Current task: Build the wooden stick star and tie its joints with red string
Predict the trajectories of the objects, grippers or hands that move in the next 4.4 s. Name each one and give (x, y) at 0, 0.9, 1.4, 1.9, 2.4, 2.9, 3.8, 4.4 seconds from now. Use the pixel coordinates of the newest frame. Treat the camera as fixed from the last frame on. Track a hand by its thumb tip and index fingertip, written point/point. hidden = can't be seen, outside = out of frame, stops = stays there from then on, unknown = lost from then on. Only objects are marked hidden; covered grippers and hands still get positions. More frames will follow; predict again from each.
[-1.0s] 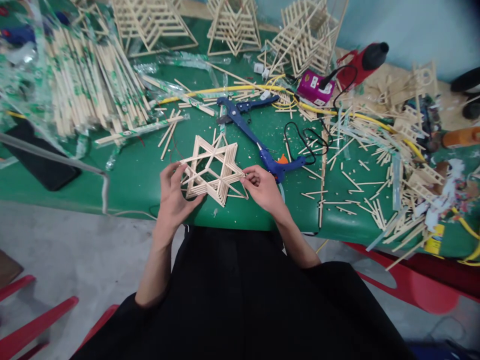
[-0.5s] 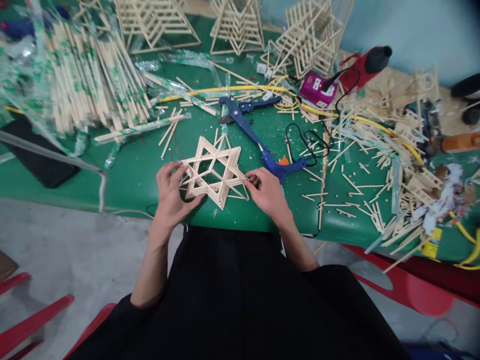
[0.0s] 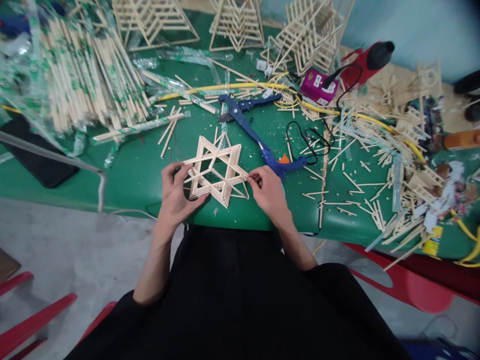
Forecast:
wooden stick star: (215, 171) (214, 172) (214, 171) (211, 164) (212, 163) (215, 166) (201, 170) (201, 171)
left hand: (208, 193)/(191, 163) (207, 193)/(188, 163) (207, 194)/(184, 161) (203, 188)/(182, 151) (203, 187)/(190, 151) (205, 188)/(191, 153) (202, 192)/(174, 166) (212, 198)/(179, 171)
right hand: (249, 178)/(247, 180) (247, 180)/(246, 182) (248, 179)/(247, 176) (249, 172)/(247, 178) (239, 159)/(232, 155) (247, 170)/(239, 167) (236, 172)/(232, 161) (228, 161)/(227, 149)

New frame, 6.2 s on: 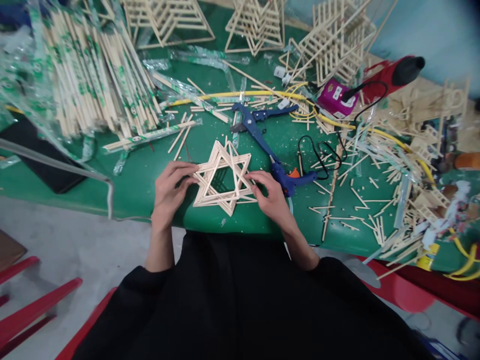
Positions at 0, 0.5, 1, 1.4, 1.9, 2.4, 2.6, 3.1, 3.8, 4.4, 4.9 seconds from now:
wooden stick star: (224, 177) (220, 176) (221, 185) (221, 187) (225, 188) (228, 187) (228, 186) (222, 175) (229, 176) stops
left hand: (198, 176)/(199, 170) (194, 178)/(191, 172) (192, 181)/(190, 178) (193, 189)/(190, 185) (202, 197)/(196, 189) (214, 226)/(205, 194) (213, 214)/(205, 188) (199, 193)/(201, 174) (205, 186)/(206, 180) (203, 185)/(203, 180) (201, 184)/(202, 182)
right hand: (253, 186)/(243, 179) (246, 190)/(237, 179) (246, 185)/(241, 180) (245, 186)/(243, 172) (249, 179)/(249, 169) (248, 182)/(245, 175) (248, 179)/(243, 174) (247, 170)/(241, 169) (254, 172)/(248, 170) (254, 182)/(248, 172) (257, 182)/(251, 176)

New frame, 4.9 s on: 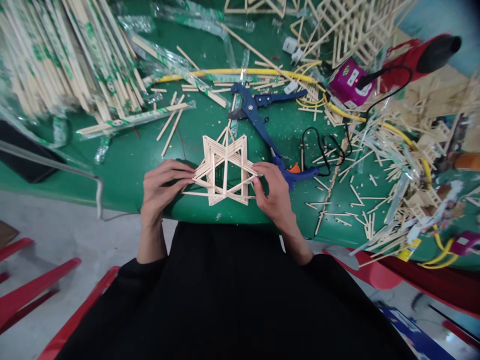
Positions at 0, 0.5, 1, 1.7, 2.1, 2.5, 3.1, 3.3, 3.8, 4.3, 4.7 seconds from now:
left hand: (195, 178)/(196, 177) (194, 179)/(196, 178) (194, 178)/(194, 177) (193, 176)/(192, 173) (197, 178)/(194, 170) (197, 177)/(193, 170) (194, 175)/(193, 170) (187, 171)/(189, 172) (191, 116)/(187, 139) (203, 70)/(194, 100) (208, 81)/(192, 103)
right hand: (256, 178)/(249, 170) (254, 179)/(249, 171) (254, 179)/(249, 171) (256, 178)/(251, 170) (256, 179)/(250, 171) (255, 179)/(249, 172) (256, 179)/(251, 169) (260, 179)/(254, 168) (286, 180)/(275, 180) (328, 169)/(319, 168) (314, 158)/(310, 151)

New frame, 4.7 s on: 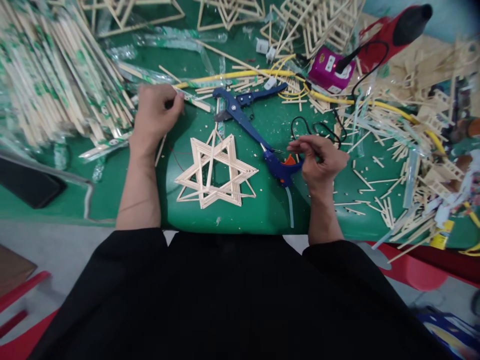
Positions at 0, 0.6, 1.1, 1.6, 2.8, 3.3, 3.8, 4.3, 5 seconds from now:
black spool of red string: (390, 37) (390, 37) (390, 37) (390, 37) outside hidden hidden hidden hidden
left hand: (188, 89)/(177, 112) (193, 107)/(177, 117) (193, 106)/(176, 119) (195, 106)/(177, 122) outside/(168, 28) unknown
right hand: (303, 144)/(297, 137) (303, 154)/(292, 162) (297, 158)/(288, 164) (311, 144)/(300, 152) unknown

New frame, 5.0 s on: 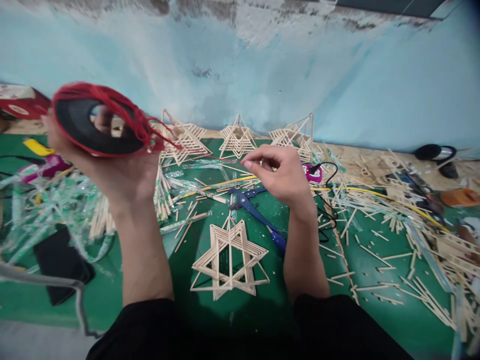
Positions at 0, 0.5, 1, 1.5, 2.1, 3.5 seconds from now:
black spool of red string: (153, 128) (125, 107) (145, 120) (192, 119) (167, 115) (174, 124)
right hand: (244, 164)/(242, 162) (297, 134)/(282, 145) (227, 159)/(227, 130) (213, 154)/(216, 159) (302, 127)/(280, 148) (221, 148)/(213, 167)

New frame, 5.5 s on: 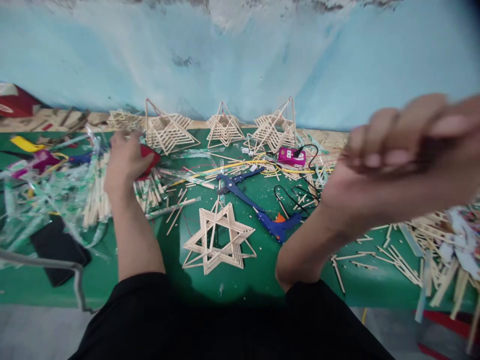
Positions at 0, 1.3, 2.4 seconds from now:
black spool of red string: (144, 160) (157, 183) (157, 183)
left hand: (177, 149)/(155, 135) (237, 155)/(238, 147) (209, 151)/(195, 115)
right hand: outside/(408, 133) (223, 147)/(235, 172) (241, 201)/(240, 180)

